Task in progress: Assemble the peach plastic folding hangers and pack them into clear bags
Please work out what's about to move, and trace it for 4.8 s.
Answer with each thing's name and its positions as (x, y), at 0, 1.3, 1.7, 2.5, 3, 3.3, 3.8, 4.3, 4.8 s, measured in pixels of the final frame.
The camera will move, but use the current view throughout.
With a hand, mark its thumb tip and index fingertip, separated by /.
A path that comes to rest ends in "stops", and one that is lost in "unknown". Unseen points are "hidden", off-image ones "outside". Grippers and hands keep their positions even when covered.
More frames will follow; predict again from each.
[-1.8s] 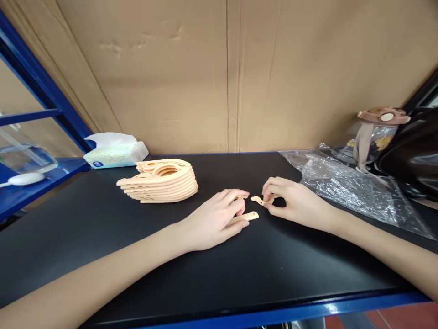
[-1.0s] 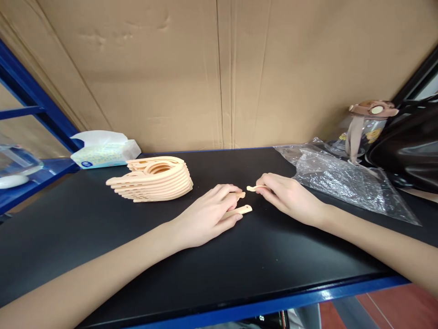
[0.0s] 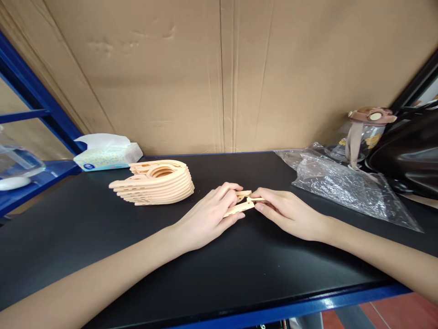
small peach hanger clip: (255, 199) (257, 203) (259, 203) (264, 201) (261, 203) (262, 204) (262, 206) (264, 208) (265, 209)
left hand: (243, 213)/(232, 216) (245, 215)/(253, 208) (242, 217)/(253, 210) (243, 219)/(250, 211) (243, 219)/(249, 213) (244, 219)/(246, 218) (244, 220)/(252, 213) (244, 218)/(255, 212) (244, 219)/(252, 214)
right hand: (256, 206)/(252, 208) (250, 211)/(263, 216) (251, 212)/(265, 217) (255, 206)/(276, 212) (252, 212)/(270, 215) (253, 213)/(271, 216) (254, 214)/(268, 214) (255, 212)/(267, 212) (255, 214)/(267, 216)

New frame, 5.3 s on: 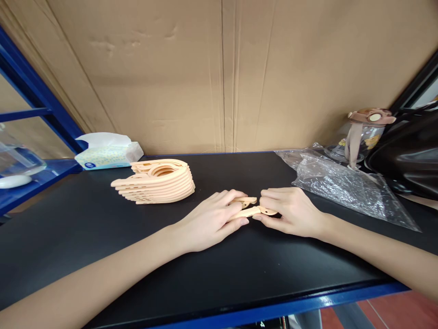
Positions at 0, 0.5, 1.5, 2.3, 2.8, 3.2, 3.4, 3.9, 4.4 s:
peach folding hanger: (244, 209) (237, 215) (235, 221) (232, 220) (232, 218) (232, 217) (232, 217) (237, 214) (241, 218)
small peach hanger clip: (267, 211) (273, 194) (260, 201) (251, 201) (248, 210) (259, 213) (259, 213) (255, 210) (253, 207)
left hand: (247, 220)/(251, 214) (234, 206)/(241, 209) (220, 197)/(235, 196) (213, 199)/(229, 196) (211, 200)/(226, 195) (209, 202)/(226, 194) (211, 201)/(227, 194) (225, 196)/(234, 194) (224, 203)/(241, 200)
right hand: (257, 214)/(270, 217) (271, 198)/(272, 204) (271, 211)/(277, 222) (267, 236)/(267, 224) (268, 231)/(276, 219) (274, 222)/(284, 218) (274, 221)/(284, 217) (267, 214)/(280, 212) (266, 207)/(275, 205)

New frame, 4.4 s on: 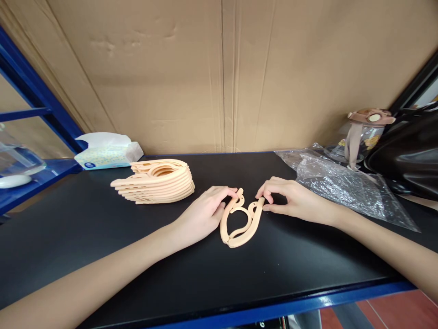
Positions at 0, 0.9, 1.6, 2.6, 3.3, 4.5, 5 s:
peach folding hanger: (240, 218) (260, 222) (261, 219) (246, 193) (246, 198) (149, 162) (153, 163)
left hand: (224, 203)/(240, 200) (235, 218)/(243, 212) (244, 231)/(245, 196) (233, 207)/(235, 181) (239, 216)/(241, 182) (152, 171)/(156, 147) (155, 176)/(160, 153)
right hand: (265, 207)/(274, 205) (262, 197)/(258, 191) (261, 205)/(258, 199) (264, 185)/(264, 192) (264, 191)/(263, 200) (241, 207)/(235, 204) (248, 211)/(239, 206)

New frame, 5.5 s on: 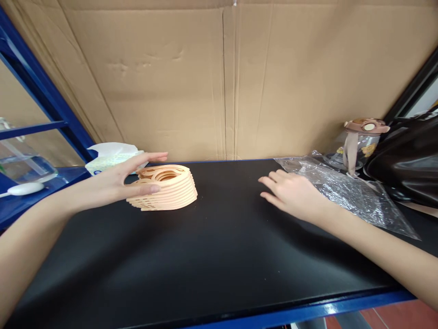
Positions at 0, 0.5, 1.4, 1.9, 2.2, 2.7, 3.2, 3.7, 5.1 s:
clear plastic bag: (353, 196) (348, 196) (247, 208) (246, 199) (246, 188) (249, 191) (241, 232) (252, 234) (252, 236)
left hand: (163, 182)/(166, 157) (181, 185)/(188, 168) (217, 221)/(232, 210) (212, 227)/(233, 203) (211, 211)/(226, 190) (203, 210)/(225, 197) (220, 234)/(214, 225) (214, 235)/(226, 213) (169, 184)/(167, 160)
right hand: (265, 193)/(265, 186) (284, 189)/(292, 192) (252, 261)/(258, 263) (259, 240)/(271, 247) (266, 202)/(279, 206) (278, 199)/(284, 206) (253, 245)/(261, 240) (275, 195)/(276, 200) (259, 250)/(236, 211)

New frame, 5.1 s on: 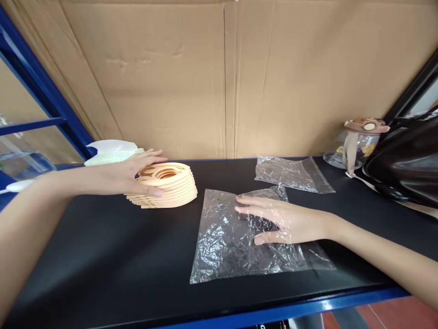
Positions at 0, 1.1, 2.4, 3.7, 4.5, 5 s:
peach folding hanger: (164, 173) (231, 213) (308, 193) (240, 206) (231, 208) (229, 207)
clear plastic bag: (252, 234) (251, 236) (251, 244) (251, 240) stops
left hand: (169, 181)/(168, 158) (238, 241)/(228, 202) (207, 209)/(233, 192) (231, 222)/(234, 198) (229, 219)/(234, 192) (174, 185)/(174, 156)
right hand: (259, 248)/(236, 209) (263, 218)/(254, 226) (313, 196)/(298, 175) (261, 211)/(254, 187) (261, 204)/(251, 186) (268, 191)/(260, 181)

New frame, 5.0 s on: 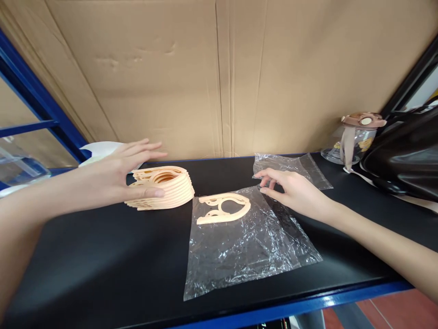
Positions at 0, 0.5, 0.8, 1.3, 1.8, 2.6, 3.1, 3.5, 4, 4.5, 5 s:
peach folding hanger: (161, 175) (163, 170) (220, 200) (232, 202) (243, 216) (285, 219) (268, 228) (268, 233) (237, 244) (223, 247) (224, 246)
left hand: (166, 187)/(166, 157) (176, 177)/(171, 161) (220, 222)/(213, 184) (217, 222)/(217, 184) (233, 236)/(231, 194) (199, 215)/(224, 206) (198, 215)/(225, 206) (197, 216)/(224, 207) (196, 217)/(223, 205) (192, 220)/(223, 206) (191, 185)/(210, 166)
right hand: (265, 189)/(256, 180) (261, 189)/(255, 180) (257, 203)/(247, 195) (254, 200)/(250, 203) (252, 236)/(237, 193) (302, 230)/(266, 196) (281, 246)/(248, 206) (297, 240)/(261, 203) (273, 249)/(242, 211) (257, 245)/(235, 207) (265, 204)/(253, 187)

